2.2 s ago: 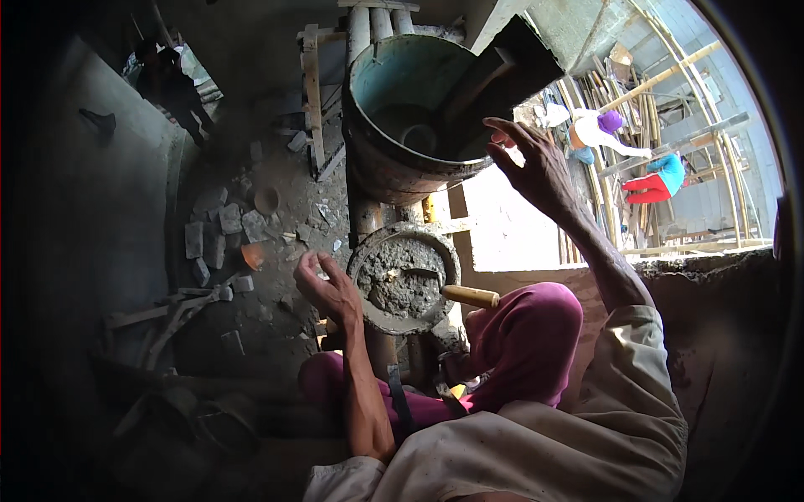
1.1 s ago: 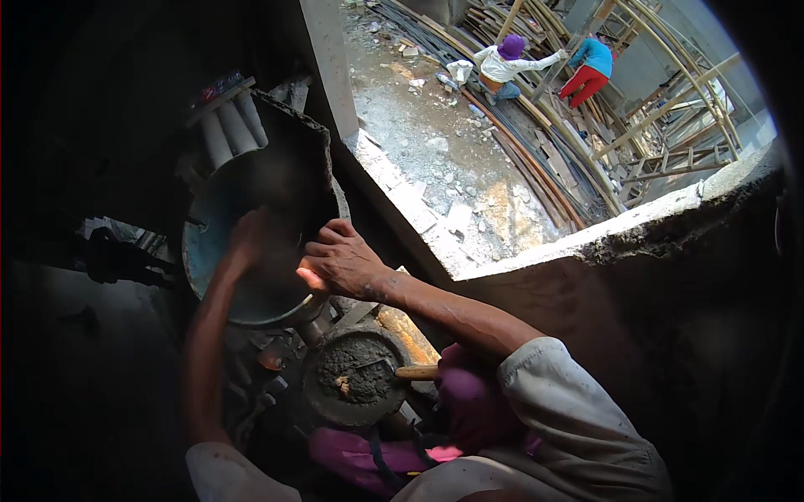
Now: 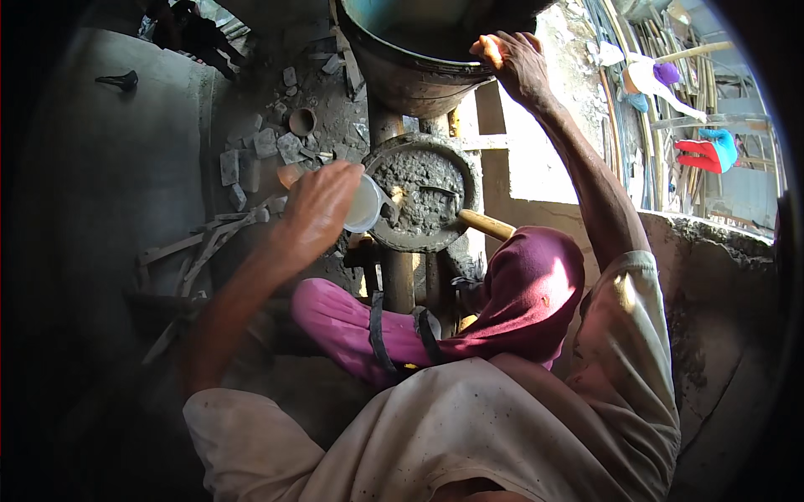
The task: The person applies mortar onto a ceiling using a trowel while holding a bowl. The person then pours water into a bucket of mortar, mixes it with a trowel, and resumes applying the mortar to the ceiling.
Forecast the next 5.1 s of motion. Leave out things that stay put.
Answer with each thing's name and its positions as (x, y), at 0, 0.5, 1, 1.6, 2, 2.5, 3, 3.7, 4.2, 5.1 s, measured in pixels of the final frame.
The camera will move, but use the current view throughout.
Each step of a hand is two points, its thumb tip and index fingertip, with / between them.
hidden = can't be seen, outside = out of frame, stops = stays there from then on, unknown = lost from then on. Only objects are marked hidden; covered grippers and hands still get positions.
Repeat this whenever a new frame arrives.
wooden-handled trowel: (460, 211) (460, 211) (460, 211) (459, 202) (435, 163) (454, 145) (429, 234) (444, 220) (439, 192) (469, 195)
clear plastic cup: (357, 203) outside hidden hidden hidden hidden hidden hidden hidden hidden
left hand: (338, 191)/(355, 166) outside outside (354, 169)/(364, 189) (355, 162)/(375, 182) (348, 169)/(370, 190) (350, 171)/(371, 185) (345, 177)/(364, 193) (358, 166)/(376, 182) (348, 171)/(364, 184)
right hand: (477, 51)/(478, 48) (483, 46)/(481, 52) (488, 44)/(483, 44) (494, 225)/(471, 203) (448, 166)/(447, 160) (479, 171)/(475, 156) (433, 239)/(434, 239) (472, 234)/(465, 222) (479, 207)/(469, 191) (475, 218)/(480, 210)

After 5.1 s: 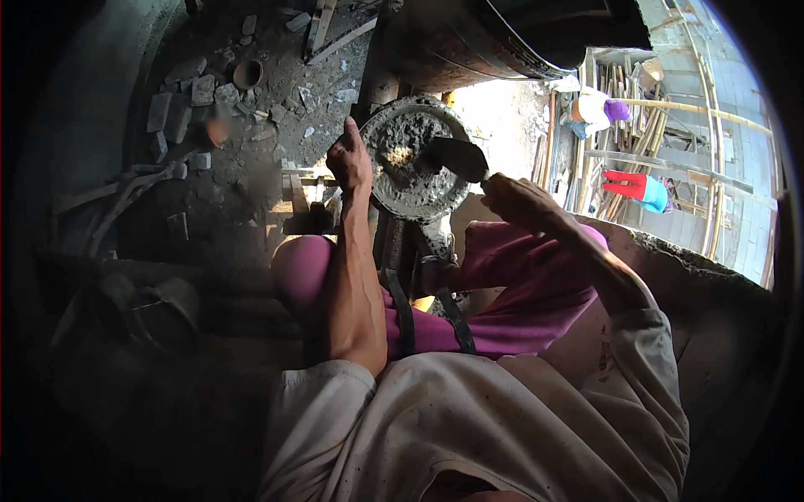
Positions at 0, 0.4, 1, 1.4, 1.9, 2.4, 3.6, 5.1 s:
small black mortar bucket: (416, 161) (417, 160) (421, 160) (421, 158) (411, 160) (417, 160) (352, 365) (472, 423)
wooden-handled trowel: (481, 176) (489, 127) (464, 171) (442, 194) (487, 190) (502, 171) (693, 214) outside
left hand: (355, 117)/(359, 138) (356, 116)/(360, 139) (356, 116)/(365, 147) (353, 118)/(357, 141) (347, 119)/(351, 142) (351, 120)/(358, 147) (379, 300)/(397, 300) (472, 412)/(470, 405)
right hand: (483, 199)/(486, 193) (497, 168)/(493, 156) (464, 199)/(465, 190) (460, 199)/(449, 207) (510, 222)/(503, 207) (513, 211)/(508, 189) (701, 246)/(708, 206) outside

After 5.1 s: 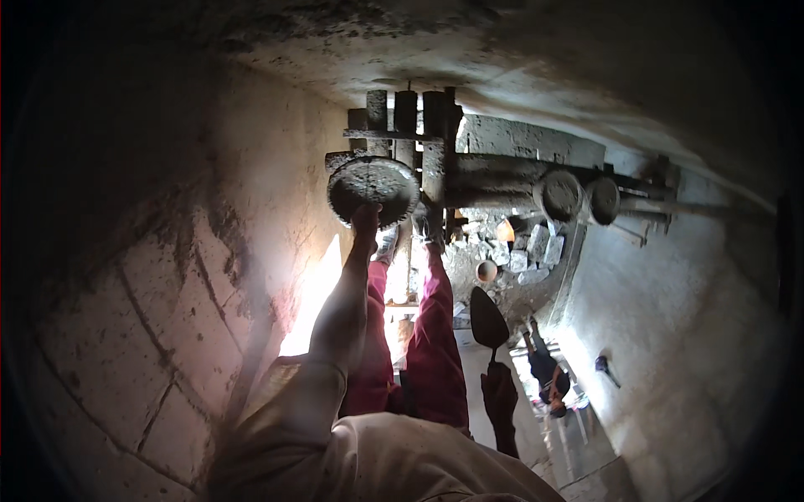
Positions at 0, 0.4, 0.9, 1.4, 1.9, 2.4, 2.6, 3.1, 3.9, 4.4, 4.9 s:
small black mortar bucket: (373, 192) (393, 167) (400, 170) (396, 178) stops
wooden-handled trowel: (494, 346) (444, 175) (423, 182) (427, 195) (466, 187) (343, 501) outside hidden (424, 161) (434, 179) outside
left hand: (379, 207)/(378, 206) (380, 179)/(384, 185) (363, 178)/(369, 181) (337, 273)/(336, 271) (309, 347)/(313, 332) (375, 363)/(378, 350) (410, 359)/(408, 345) (409, 360)/(393, 349) (492, 412)/(510, 410) (483, 407)/(490, 402) (468, 382)/(462, 366)
right hand: (485, 376)/(495, 366) (459, 194)/(458, 184) (423, 197)/(424, 181) (442, 212)/(442, 193) (492, 221)/(499, 188) outside/(399, 497) outside unknown

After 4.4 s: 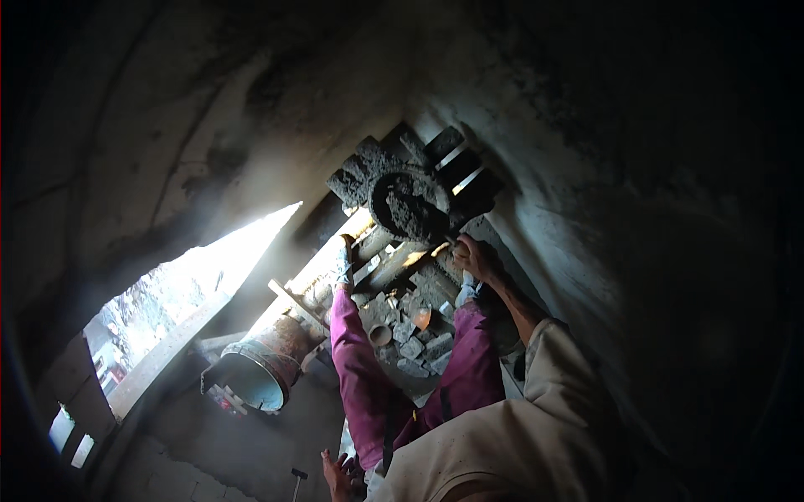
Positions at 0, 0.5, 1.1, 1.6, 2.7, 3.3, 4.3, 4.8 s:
small black mortar bucket: (411, 206) (411, 206) (411, 206) (411, 206) (399, 273) (375, 385) (393, 388) (493, 374)
wooden-handled trowel: (445, 236) hidden hidden (438, 231) (463, 256) (456, 380) hidden (534, 344)
left hand: (321, 454)/(327, 452) (331, 427)/(331, 407) (279, 401)/(278, 385) (362, 222)/(340, 223) (375, 301)/(367, 285) (359, 425)/(336, 401) (355, 406)/(342, 386) (441, 391)/(436, 379)

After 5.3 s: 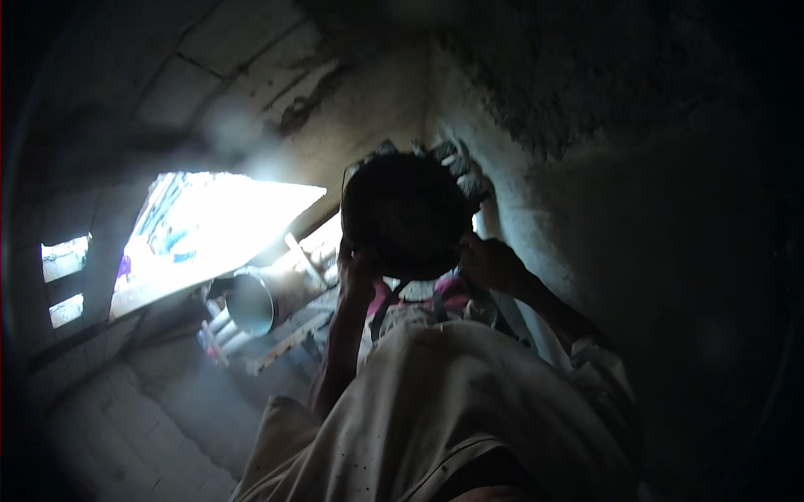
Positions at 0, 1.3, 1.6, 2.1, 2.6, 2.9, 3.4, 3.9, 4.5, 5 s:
small black mortar bucket: (404, 216) (372, 239) (413, 231) (397, 234) (371, 247) (361, 253) (431, 235) (430, 236) (364, 235) (307, 269)
wooden-handled trowel: (450, 242) (465, 221) (458, 235) (446, 255) (341, 315) (766, 175) (537, 252) (494, 246) (314, 226) hidden
left hand: (371, 249)/(360, 231) (342, 262)/(333, 245) (386, 245)/(379, 230) (361, 261)/(354, 235) (323, 272)/(311, 248) (327, 272)/(317, 252) (386, 242)/(379, 221) (382, 244)/(378, 228) (322, 260)/(305, 247) (284, 286)/(275, 272)
right hand: (463, 263)/(464, 247) (488, 241)/(485, 229) (457, 272)/(457, 262) (458, 275)/(460, 267) (482, 299)/(422, 214) (761, 209)/(763, 177) (555, 283)/(553, 266) (444, 290)/(449, 282) (401, 249)/(386, 192) unknown

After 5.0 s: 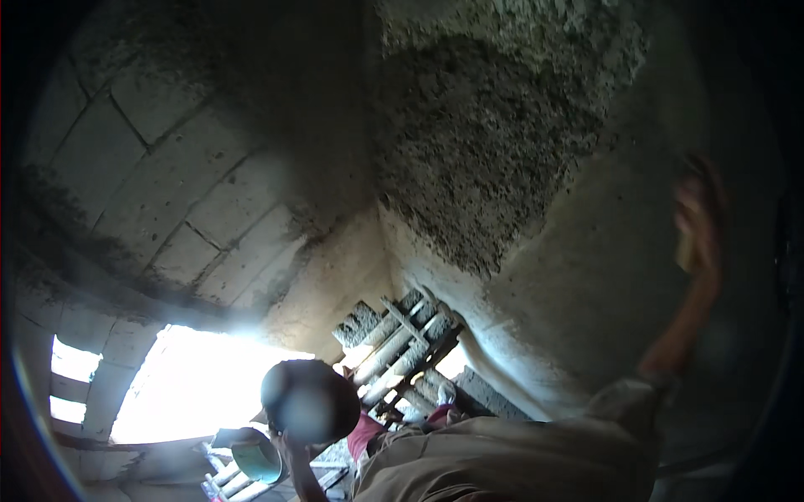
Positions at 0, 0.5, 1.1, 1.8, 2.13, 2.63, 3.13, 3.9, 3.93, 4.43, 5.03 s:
small black mortar bucket: (310, 402) (390, 354) (398, 356) (321, 352) (295, 372) (349, 356) (399, 324) (323, 351) (312, 349) (289, 386) (311, 462)
wooden-handled trowel: (688, 169) (464, 339) (404, 320) (252, 259) (457, 58) (463, 336) (411, 322) (253, 266) (233, 248) (567, 5) (462, 339)
left hand: (292, 416)/(283, 406) (361, 365)/(356, 353) (364, 358)/(364, 341) (299, 376)/(290, 362) (276, 400)/(264, 388) (322, 378)/(313, 360) (367, 340)/(360, 322) (293, 373)/(284, 361) (288, 374)/(279, 362) (267, 415)/(255, 401) (312, 486)/(302, 485)
right hand: (685, 180)/(685, 155) (478, 358)/(475, 347) (431, 393)/(432, 392) (294, 262)/(272, 243) (471, 88)/(464, 71) (485, 345)/(478, 328) (426, 374)/(427, 367) (307, 248)/(279, 232) (294, 232)/(265, 217) (550, 33)/(545, 25) (462, 338)/(467, 340)

